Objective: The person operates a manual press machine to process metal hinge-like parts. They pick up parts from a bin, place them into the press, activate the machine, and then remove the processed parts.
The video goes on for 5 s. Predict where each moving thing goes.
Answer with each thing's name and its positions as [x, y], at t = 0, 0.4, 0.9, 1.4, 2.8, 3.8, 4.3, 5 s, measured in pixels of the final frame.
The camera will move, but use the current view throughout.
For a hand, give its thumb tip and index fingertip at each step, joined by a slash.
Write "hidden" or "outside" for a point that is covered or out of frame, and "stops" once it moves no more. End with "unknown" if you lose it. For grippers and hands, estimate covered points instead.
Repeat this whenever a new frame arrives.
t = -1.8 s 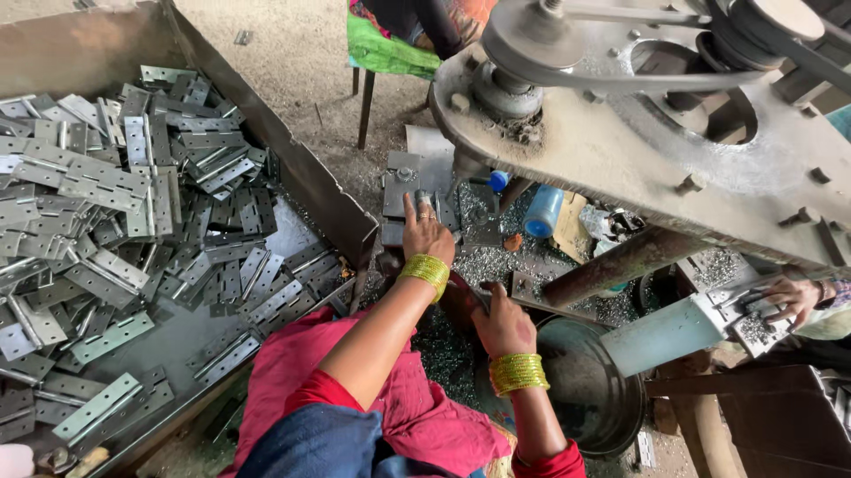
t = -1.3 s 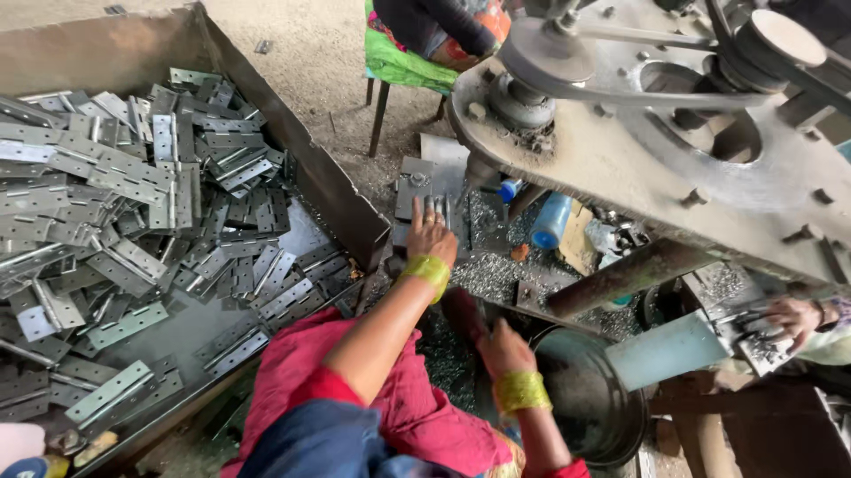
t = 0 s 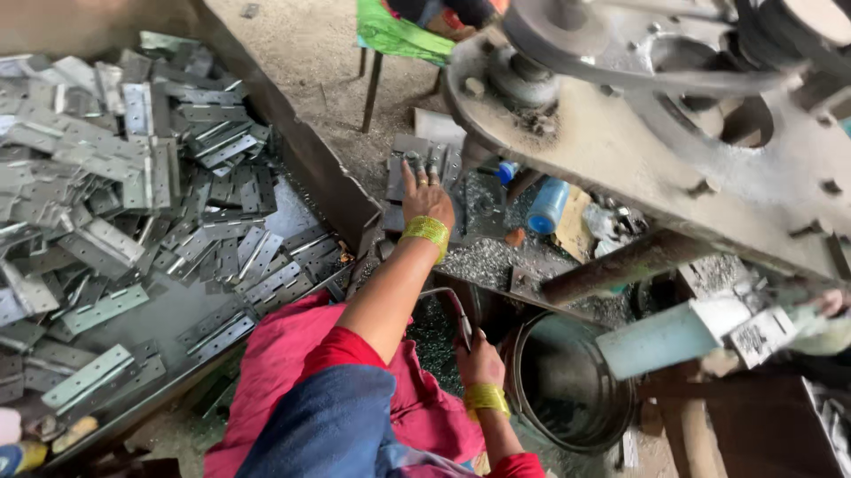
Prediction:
bent metal press lever: [463, 323] [476, 305] [482, 260] [469, 253] [465, 285] [461, 316] [463, 317] [472, 310]
steel hinge: [433, 170] [441, 146] stops
steel hinge: hidden hidden [262, 252] [237, 261] [432, 217] [436, 195] [434, 182] [440, 165]
left hand: [438, 201]/[436, 186] [395, 269]/[406, 250] [290, 256]/[243, 233] [299, 282]/[268, 259] [437, 250]/[433, 238] [435, 225]/[432, 211] [436, 211]/[431, 198] [442, 196]/[439, 181]
right hand: [458, 343]/[474, 332] [472, 325]/[490, 323] [483, 261]/[506, 252] [481, 259]/[499, 244] [457, 298]/[477, 288] [453, 331]/[468, 330] [454, 334]/[469, 333] [466, 326]/[487, 318]

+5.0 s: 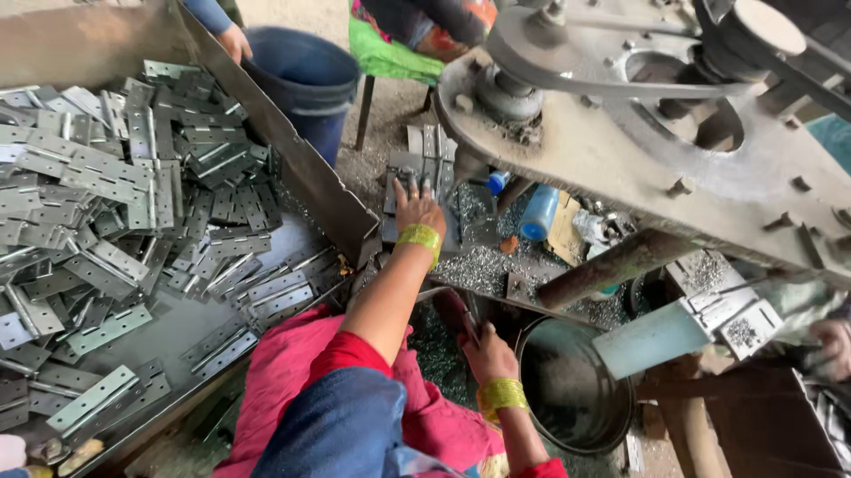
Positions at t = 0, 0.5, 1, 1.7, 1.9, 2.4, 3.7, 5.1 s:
bent metal press lever: [469, 319] [471, 277] [467, 280] [461, 325] [467, 307] [467, 314] [472, 314] [464, 280]
steel hinge: [432, 179] [445, 207] [428, 236] [429, 213] [429, 208] [429, 195] [435, 175] [435, 175]
left hand: [436, 209]/[432, 195] [457, 221]/[467, 205] [449, 263]/[427, 235] [431, 235]/[424, 221] [431, 233]/[426, 225] [430, 228]/[425, 217] [402, 280]/[410, 265] [260, 276]/[252, 272]
right hand: [465, 335]/[485, 327] [473, 274]/[486, 268] [472, 287]/[487, 281] [457, 345]/[473, 337] [464, 326]/[482, 326] [460, 332]/[478, 325] [463, 334]/[481, 331] [467, 294]/[480, 295]

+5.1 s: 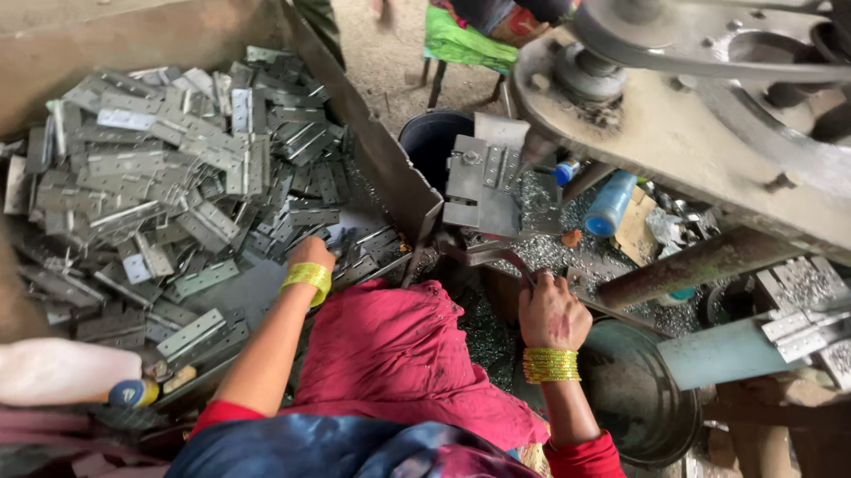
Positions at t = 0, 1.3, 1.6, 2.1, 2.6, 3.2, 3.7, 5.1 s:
bent metal press lever: [524, 270] [519, 271] [522, 276] [513, 282] [508, 323] stops
steel hinge: [328, 242] [405, 253] [496, 215] [493, 209] [489, 204] [491, 194] [492, 183] [493, 173]
left hand: [330, 249]/[323, 246] [405, 251]/[404, 247] [505, 240]/[513, 225] [504, 229]/[486, 211] [501, 226]/[484, 206] [499, 223]/[488, 206] [488, 218]/[486, 207] [487, 210]/[484, 193]
right hand: [526, 284]/[540, 287] [516, 286]/[533, 287] [518, 295]/[533, 289] [503, 302]/[526, 281] [501, 336]/[516, 332] [501, 337]/[515, 338] [509, 332]/[520, 330] [503, 338]/[518, 340]

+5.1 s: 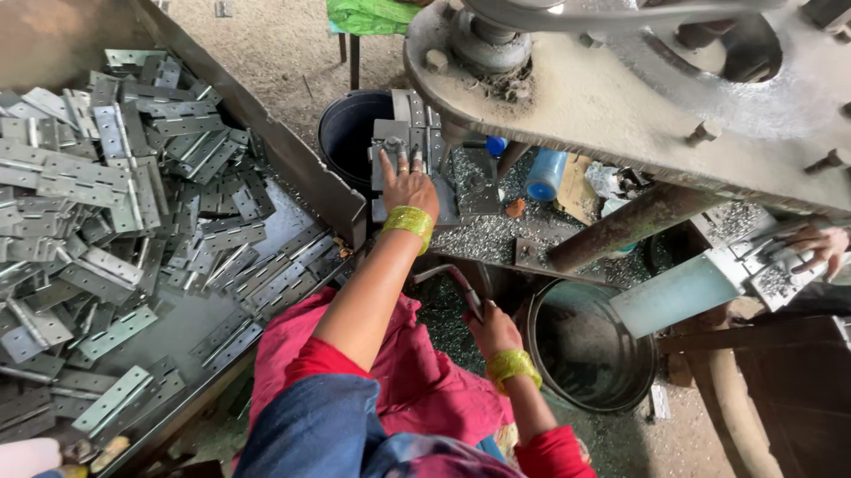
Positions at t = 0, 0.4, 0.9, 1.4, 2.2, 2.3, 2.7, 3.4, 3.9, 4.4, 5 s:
bent metal press lever: [471, 297] [477, 283] [478, 284] [484, 252] [474, 258] [475, 260] [470, 294] [476, 289] [472, 300] [469, 301] [488, 274]
steel hinge: [422, 150] [420, 147] [421, 148] [457, 160] [428, 195] [425, 186] [420, 184] [423, 167] [420, 159] [419, 145] [426, 138]
left hand: [423, 191]/[417, 173] [426, 183]/[419, 168] [425, 193]/[422, 174] [463, 179]/[468, 159] [454, 208]/[425, 190] [446, 210]/[423, 193] [439, 209]/[427, 187] [430, 193]/[424, 188] [430, 198]/[422, 183] [429, 180]/[421, 164] [339, 270]/[342, 258]
right hand: [463, 316]/[479, 314] [468, 298]/[486, 296] [475, 294]/[492, 283] [481, 249]/[496, 239] [474, 266]/[489, 254] [473, 272]/[489, 260] [464, 317]/[479, 310] [471, 304]/[489, 297] [466, 317]/[482, 311] [465, 318]/[480, 313] [486, 292]/[506, 285]

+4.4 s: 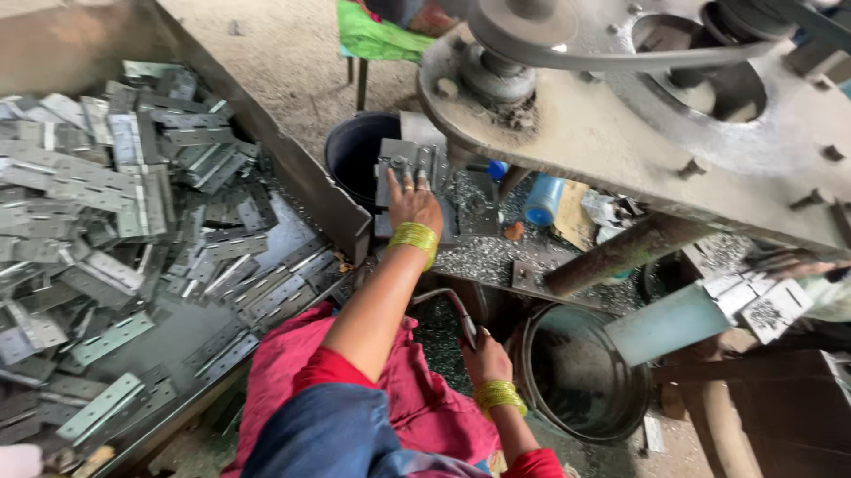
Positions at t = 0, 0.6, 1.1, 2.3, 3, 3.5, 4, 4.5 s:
bent metal press lever: [465, 323] [484, 296] [490, 254] [477, 291] [469, 309] [473, 301] [476, 300] [474, 309]
steel hinge: hidden hidden [225, 314] [426, 223] [428, 206] [427, 205] [427, 198] [427, 192]
left hand: [431, 201]/[424, 185] [338, 285]/[342, 274] [245, 317]/[242, 309] [424, 231]/[420, 201] [434, 229]/[425, 212] [442, 231]/[424, 213] [434, 226]/[428, 218] [430, 230]/[425, 220]
right hand: [460, 339]/[475, 335] [483, 314]/[502, 308] [495, 251]/[518, 251] [474, 305]/[487, 298] [460, 325]/[477, 313] [465, 318]/[484, 319] stops

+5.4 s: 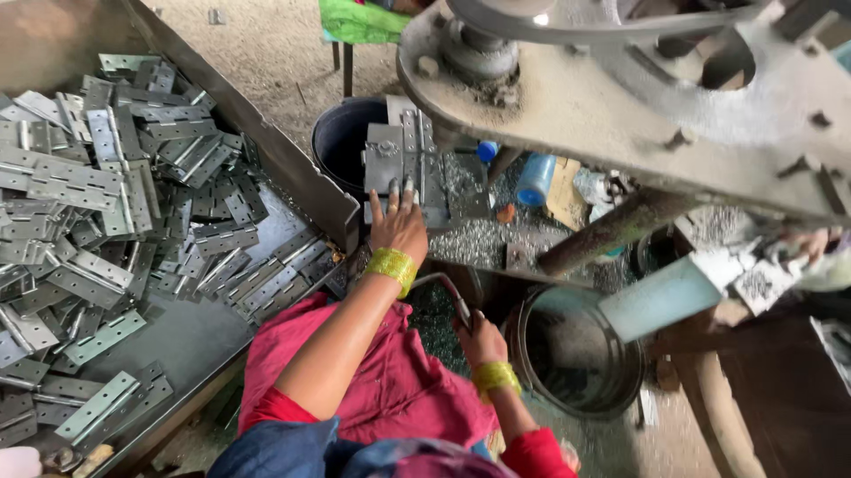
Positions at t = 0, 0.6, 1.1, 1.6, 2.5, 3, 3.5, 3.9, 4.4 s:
bent metal press lever: [460, 305] [461, 306] [461, 306] [464, 290] [459, 254] [471, 260] [468, 265] [464, 275] [463, 296]
steel hinge: [416, 177] [415, 164] [412, 152] [413, 151] [408, 203] [431, 189] [415, 188] stops
left hand: [416, 226]/[416, 207] [417, 203]/[414, 191] [419, 185]/[412, 168] [418, 189]/[412, 172] [412, 230]/[419, 208] [448, 201]/[442, 199] [430, 212]/[419, 196] [422, 217]/[414, 206] [425, 208]/[415, 192]
right hand: [455, 321]/[470, 323] [453, 320]/[469, 321] [455, 318]/[472, 318] [459, 308]/[476, 303] [462, 255]/[480, 241] [468, 259]/[480, 252] [467, 266]/[477, 259] [455, 280]/[469, 269] [459, 317]/[473, 314]

